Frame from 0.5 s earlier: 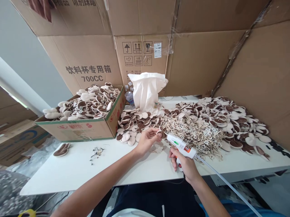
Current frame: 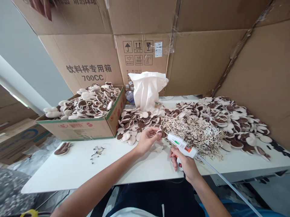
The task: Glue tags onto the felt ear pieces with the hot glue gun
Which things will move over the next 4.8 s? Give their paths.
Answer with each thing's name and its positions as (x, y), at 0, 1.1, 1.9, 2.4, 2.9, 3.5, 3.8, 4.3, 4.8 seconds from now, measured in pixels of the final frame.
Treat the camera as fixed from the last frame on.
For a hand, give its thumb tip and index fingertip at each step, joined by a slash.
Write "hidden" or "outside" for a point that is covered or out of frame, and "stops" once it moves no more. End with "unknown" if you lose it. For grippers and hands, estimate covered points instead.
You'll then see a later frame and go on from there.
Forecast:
white hot glue gun: (182, 146) (187, 144) (188, 144) (187, 143) (185, 143) (185, 144) (185, 144) stops
brown and cream felt ear piece: (160, 134) (169, 144) (171, 143) (170, 144) (169, 144) (169, 144) (169, 144) (167, 143) (165, 143)
left hand: (163, 134)/(161, 133) (169, 150)/(169, 146) (163, 140)/(162, 143) (167, 143)/(165, 142) (168, 145)/(167, 144) (167, 143)/(167, 143) (167, 144)/(165, 143) (168, 145)/(166, 145) (169, 146)/(165, 146)
right hand: (171, 148)/(174, 157) (174, 145)/(174, 146) (174, 144)/(174, 145) (173, 144)/(174, 144) (171, 145)/(172, 146) (171, 145)/(172, 146) (170, 145)/(172, 146) stops

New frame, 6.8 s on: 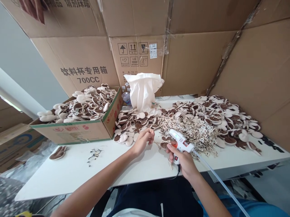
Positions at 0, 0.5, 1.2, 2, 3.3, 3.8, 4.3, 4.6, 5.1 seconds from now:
left hand: (153, 135)/(153, 137) (163, 143)/(161, 143) (157, 138)/(156, 139) (150, 126)/(150, 135) (164, 143)/(163, 143) (165, 144)/(162, 147) (165, 144)/(162, 147) (156, 133)/(160, 133) (151, 131)/(151, 137)

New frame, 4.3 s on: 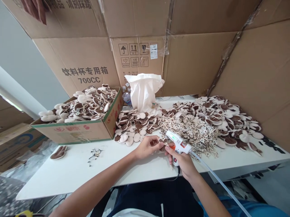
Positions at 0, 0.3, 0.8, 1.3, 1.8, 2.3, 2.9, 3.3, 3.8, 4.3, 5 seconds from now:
brown and cream felt ear piece: (163, 143) (167, 143) (167, 143) (167, 143) (166, 140) (156, 131) stops
left hand: (166, 144)/(163, 147) (157, 133)/(160, 133) (152, 132)/(151, 137) (160, 135)/(157, 133) (166, 145)/(164, 144) (158, 132)/(155, 133) stops
right hand: (167, 146)/(168, 147) (170, 143)/(172, 144) (170, 143)/(172, 144) (170, 144)/(171, 145) (170, 144)/(170, 145) (169, 144)/(170, 150) (168, 145)/(167, 154) (167, 146)/(168, 155) stops

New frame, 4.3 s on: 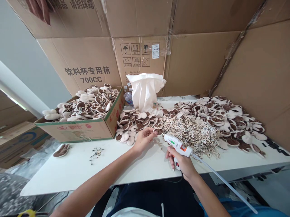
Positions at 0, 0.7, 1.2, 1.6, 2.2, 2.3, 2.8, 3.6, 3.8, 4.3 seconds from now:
white hot glue gun: (179, 146) (179, 146) (179, 146) (179, 146) (179, 146) (180, 146) (179, 146) (179, 145) (182, 145) (188, 143)
right hand: (168, 146)/(170, 157) (168, 146)/(170, 157) (168, 146)/(171, 157) (168, 146)/(171, 157) (168, 146)/(172, 156) (168, 146)/(172, 156) (168, 145)/(171, 155) (168, 145)/(170, 154) (172, 145)/(173, 152) (180, 142)/(179, 149)

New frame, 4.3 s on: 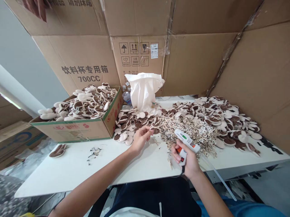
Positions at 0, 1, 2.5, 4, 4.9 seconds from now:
brown and cream felt ear piece: (155, 131) (165, 144) (167, 149) (167, 148) (166, 147)
left hand: (154, 131)/(153, 133) (164, 147)/(161, 148) (160, 147)/(160, 149) (165, 150)/(161, 145) (166, 152)/(165, 150)
right hand: (178, 142)/(178, 149) (175, 141)/(174, 146) (171, 143)/(173, 146) stops

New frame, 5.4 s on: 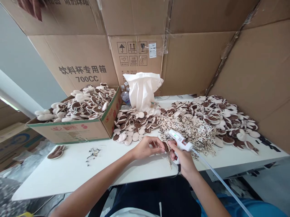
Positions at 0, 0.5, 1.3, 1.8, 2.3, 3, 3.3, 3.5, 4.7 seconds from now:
left hand: (167, 152)/(165, 151) (167, 152)/(165, 150) (167, 150)/(163, 148) (164, 146)/(158, 143) (167, 150)/(160, 144) (165, 147)/(159, 141) (166, 148)/(159, 141) (165, 147)/(160, 140) (166, 151)/(162, 141)

